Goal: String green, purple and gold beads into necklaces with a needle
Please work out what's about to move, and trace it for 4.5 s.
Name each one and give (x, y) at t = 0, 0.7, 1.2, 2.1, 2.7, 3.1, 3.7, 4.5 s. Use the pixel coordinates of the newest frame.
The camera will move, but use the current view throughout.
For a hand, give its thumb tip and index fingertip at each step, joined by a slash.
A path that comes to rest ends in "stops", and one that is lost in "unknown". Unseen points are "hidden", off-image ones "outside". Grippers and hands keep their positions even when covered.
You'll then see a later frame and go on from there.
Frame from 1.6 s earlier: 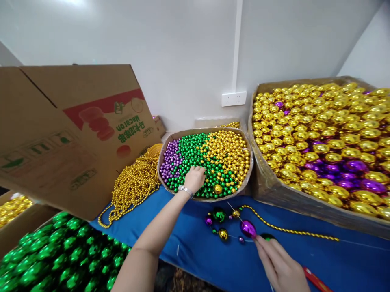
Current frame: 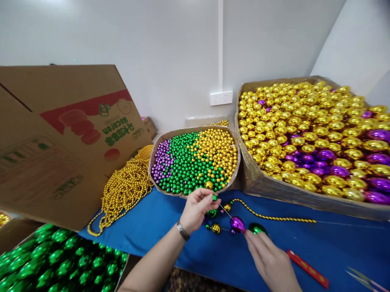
long beading needle: (229, 214) (230, 208) (227, 212) (229, 215) (229, 217) (224, 204) (216, 202) (216, 204)
small green bead: (214, 197) (233, 212) (229, 215) (232, 218) (231, 220) (236, 222) (230, 221) (231, 221)
medium gold bead: (208, 185) (210, 184) (214, 192) (221, 205) (225, 210) (229, 211) (223, 210) (221, 211)
small purple bead: hidden hidden hidden hidden hidden hidden (198, 182) (210, 197)
left hand: (213, 195)/(213, 194) (214, 185)/(212, 180) (211, 190)/(211, 186) (225, 210)/(219, 199) (230, 218)/(224, 204) (185, 183)/(189, 183) (198, 181)/(200, 177) (209, 194)/(210, 193)
right hand: (251, 241)/(244, 232) (253, 239)/(246, 230) (250, 242)/(243, 232) (249, 241)/(245, 235) (243, 237)/(240, 227) (249, 237)/(243, 226) (245, 237)/(240, 225) (248, 238)/(244, 225)

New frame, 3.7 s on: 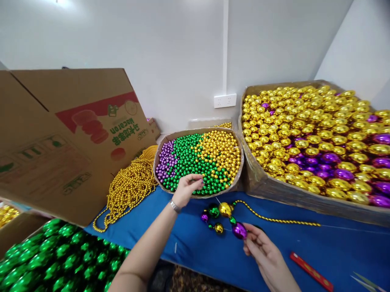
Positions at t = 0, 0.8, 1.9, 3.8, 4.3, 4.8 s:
long beading needle: (219, 202) (219, 204) (261, 259) hidden (281, 216) (234, 229)
large purple bead: (239, 231) (242, 231) (258, 250) (182, 221) stops
small green bead: (233, 221) (233, 221) hidden (194, 220) stops
medium gold bead: (225, 210) (224, 211) (249, 240) (201, 221) stops
small purple bead: (202, 181) (214, 195) (246, 226) (209, 224) stops
left hand: (202, 181)/(203, 177) (213, 193)/(213, 192) (244, 228)/(245, 229) (114, 232)/(108, 230) (109, 278)/(111, 279) (114, 233)/(109, 227)
right hand: (247, 236)/(243, 225) (251, 237)/(247, 225) (266, 256)/(260, 244) unknown

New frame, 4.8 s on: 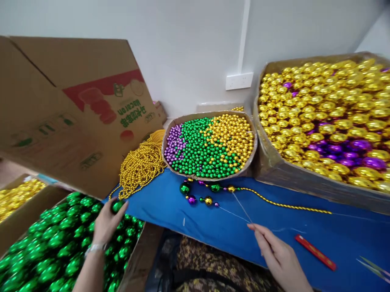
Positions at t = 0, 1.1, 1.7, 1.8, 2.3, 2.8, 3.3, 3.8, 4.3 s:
long beading needle: (243, 208) (227, 217) (238, 211) (238, 211) (241, 218) (241, 221) (238, 197) (242, 194) (238, 196)
large green bead: (117, 207) (211, 191) (211, 198) (213, 201) (213, 206) (223, 210) (249, 210) (251, 206) (247, 209)
small gold bead: hidden hidden hidden hidden hidden hidden hidden (227, 162) (227, 181)
left hand: (129, 206)/(123, 201) (209, 189)/(208, 183) (216, 209)/(212, 185) (216, 212)/(213, 187) (218, 218)/(221, 194) (229, 220)/(225, 198) (223, 166)/(226, 160) (227, 161)/(229, 159) (225, 179)/(225, 177)
right hand: (256, 235)/(248, 226) (246, 239)/(235, 229) (267, 238)/(255, 226) (266, 237)/(254, 225) (278, 235)/(260, 225) (261, 234)/(249, 225) (263, 228)/(255, 220) (266, 224)/(258, 216) (264, 226)/(255, 217)

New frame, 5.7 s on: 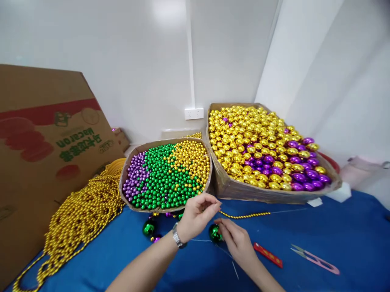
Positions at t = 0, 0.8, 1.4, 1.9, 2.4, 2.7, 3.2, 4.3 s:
long beading needle: (218, 219) hidden hidden (228, 233) (208, 220) (209, 224) (204, 235) (206, 254)
large purple bead: hidden hidden hidden (237, 158) (184, 192) (185, 201) (185, 211) (183, 233)
left hand: (219, 204)/(220, 205) (250, 161)/(255, 164) (253, 162)/(255, 165) (234, 162)/(239, 156) (185, 197)/(187, 187) (186, 203)/(186, 193) (181, 207)/(185, 205) (180, 229)/(183, 228)

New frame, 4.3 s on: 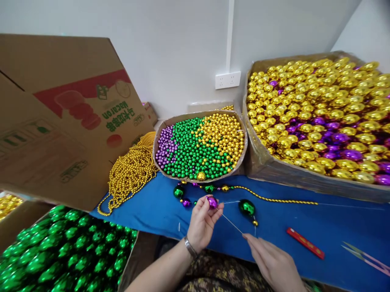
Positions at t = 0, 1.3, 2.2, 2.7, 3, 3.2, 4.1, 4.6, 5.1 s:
long beading needle: (233, 224) (238, 199) (234, 198) (227, 198) (226, 201) (227, 202) (228, 206) (229, 206) (233, 206)
large purple bead: (211, 203) (249, 214) (248, 217) (242, 217) (243, 219) stops
medium gold bead: (201, 176) hidden hidden (214, 185) (213, 192) (213, 193) (220, 199) (222, 200) (228, 200)
small green bead: hidden hidden (239, 205) (233, 206) (233, 208) (233, 209) (231, 209) (231, 210) (235, 210)
left hand: (208, 199)/(211, 198) (225, 167)/(228, 164) (217, 182)/(216, 170) (215, 184)/(219, 176) (219, 201)/(219, 187) (219, 202)/(221, 187) (228, 210)/(225, 195) (230, 207)/(226, 193) (233, 205)/(228, 190)
right hand: (255, 244)/(244, 235) (261, 231)/(251, 222) (259, 232)/(250, 223) (254, 232)/(244, 224) (256, 233)/(246, 224) (257, 235)/(246, 225) (255, 233)/(248, 224) (250, 233)/(242, 224) (249, 224)/(244, 217)

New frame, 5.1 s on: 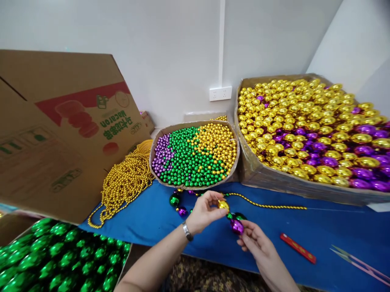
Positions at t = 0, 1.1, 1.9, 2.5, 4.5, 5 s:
long beading needle: (228, 213) (223, 200) (218, 202) (226, 225) (354, 197) (281, 215)
large green bead: (240, 218) (240, 218) (240, 218) (240, 218) (174, 213) (173, 221)
large purple bead: (237, 227) (242, 228) (242, 229) (240, 244) (190, 219) (190, 219)
medium gold bead: (223, 206) (229, 208) (225, 210) (230, 230) (206, 217) (206, 217)
small green bead: (230, 217) (235, 218) (233, 219) (236, 237) (198, 217) (198, 217)
small purple bead: hidden hidden (211, 194) (225, 223) (218, 220) (218, 220)
left hand: (228, 210)/(223, 196) (160, 169)/(164, 167) (211, 193)/(213, 189) (226, 220)/(225, 219) (168, 207)/(166, 195) (121, 257)/(116, 261)
right hand: (244, 230)/(239, 223) (250, 231)/(246, 221) (250, 233)/(246, 224) (249, 247)/(241, 234) (332, 213)/(329, 212) unknown

